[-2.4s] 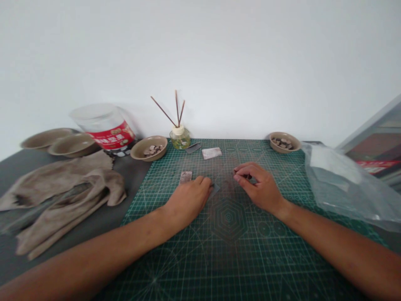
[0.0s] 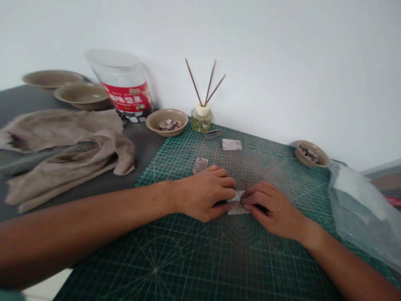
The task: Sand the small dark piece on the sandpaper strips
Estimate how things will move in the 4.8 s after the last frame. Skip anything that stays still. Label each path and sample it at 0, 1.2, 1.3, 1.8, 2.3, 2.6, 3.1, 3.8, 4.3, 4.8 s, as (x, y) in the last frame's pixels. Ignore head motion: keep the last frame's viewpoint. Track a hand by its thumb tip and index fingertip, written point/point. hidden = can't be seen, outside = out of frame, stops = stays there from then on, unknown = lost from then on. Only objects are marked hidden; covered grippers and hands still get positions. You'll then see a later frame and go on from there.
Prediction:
small dark piece: (242, 201) (240, 198) (244, 200) (245, 200) (244, 212) (249, 210) (239, 201) (243, 195) (239, 208) (248, 203)
worn sandpaper strip: (237, 203) (243, 209) (244, 207) (244, 207) (243, 206) (245, 207) (242, 210) (245, 208) (242, 214) (245, 209)
left hand: (230, 210)/(228, 206) (239, 216)/(239, 197) (237, 215)/(240, 196) (236, 216)/(241, 195) (235, 218)/(239, 195) (235, 218)/(239, 194) (235, 217)/(239, 194) (235, 218)/(236, 197) stops
right hand: (249, 206)/(245, 208) (245, 207)/(243, 209) (247, 207)/(245, 210) (249, 209)/(247, 214) (248, 213)/(246, 217) (248, 213)/(248, 217) (247, 211)/(246, 214) (247, 207)/(246, 211) (247, 209)/(244, 212) (248, 210)/(246, 214)

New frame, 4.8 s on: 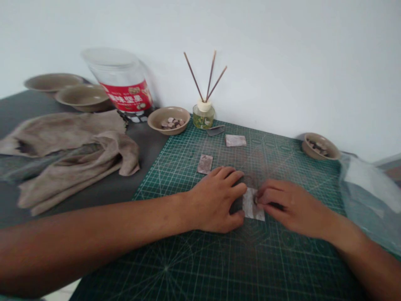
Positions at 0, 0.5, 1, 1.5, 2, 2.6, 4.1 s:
small dark piece: (256, 200) (247, 193) (253, 210) (250, 190) (247, 210) (246, 206) (251, 205)

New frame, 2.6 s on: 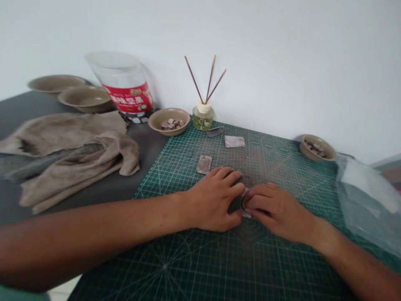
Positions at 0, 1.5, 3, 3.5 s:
small dark piece: (243, 204) (248, 203) (250, 208) (249, 184)
right hand: (250, 203)/(247, 207) (257, 211)/(254, 214) (253, 207)/(252, 211) (254, 193)/(252, 196)

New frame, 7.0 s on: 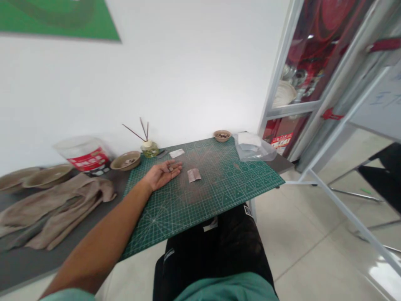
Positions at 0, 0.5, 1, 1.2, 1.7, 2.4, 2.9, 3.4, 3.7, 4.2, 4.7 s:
brown polishing cloth: (74, 211) (74, 211) (74, 211) (74, 211) (74, 211) (74, 211) (74, 211) (74, 211) (74, 211) (60, 197) (158, 175)
left hand: (169, 173)/(174, 163) (176, 163)/(179, 165) (169, 181)/(171, 199) (177, 187)/(178, 187) (184, 163)/(184, 164) (184, 156)/(187, 154) (182, 156)/(185, 154) (180, 154)/(185, 166) (133, 178)/(139, 171) (42, 191)/(49, 197) (153, 163)/(160, 165)

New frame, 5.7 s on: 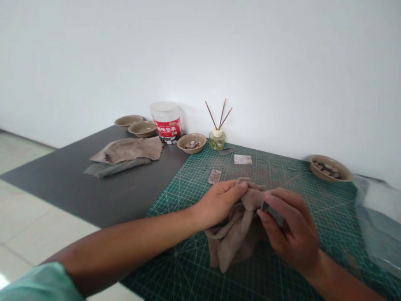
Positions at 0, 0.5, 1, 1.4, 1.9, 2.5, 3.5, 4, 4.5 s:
brown polishing cloth: (237, 224) (238, 220) (239, 216) (244, 219) (236, 216) (242, 226) stops
right hand: (264, 212)/(264, 198) (261, 215)/(259, 199) (265, 221)/(267, 203) (262, 220)/(265, 205) (261, 216)/(263, 200) (257, 211)/(253, 201) (253, 211)/(248, 195) (254, 211)/(252, 193) (254, 212)/(246, 194)

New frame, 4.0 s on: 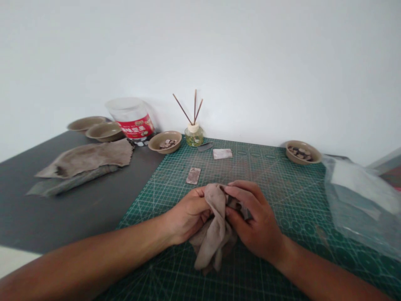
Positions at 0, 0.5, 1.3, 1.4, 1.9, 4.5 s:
brown polishing cloth: (214, 226) (215, 228) (218, 226) (218, 225) (217, 213) (219, 219)
left hand: (225, 205)/(226, 202) (227, 209)/(230, 203) (229, 192)/(230, 192) (230, 190)/(232, 190) (224, 176)/(230, 180) (228, 188)/(232, 197)
right hand: (230, 209)/(225, 191) (230, 209)/(220, 192) (230, 198)/(222, 181) (230, 196)/(223, 181) (224, 190)/(220, 176) (230, 209)/(221, 191)

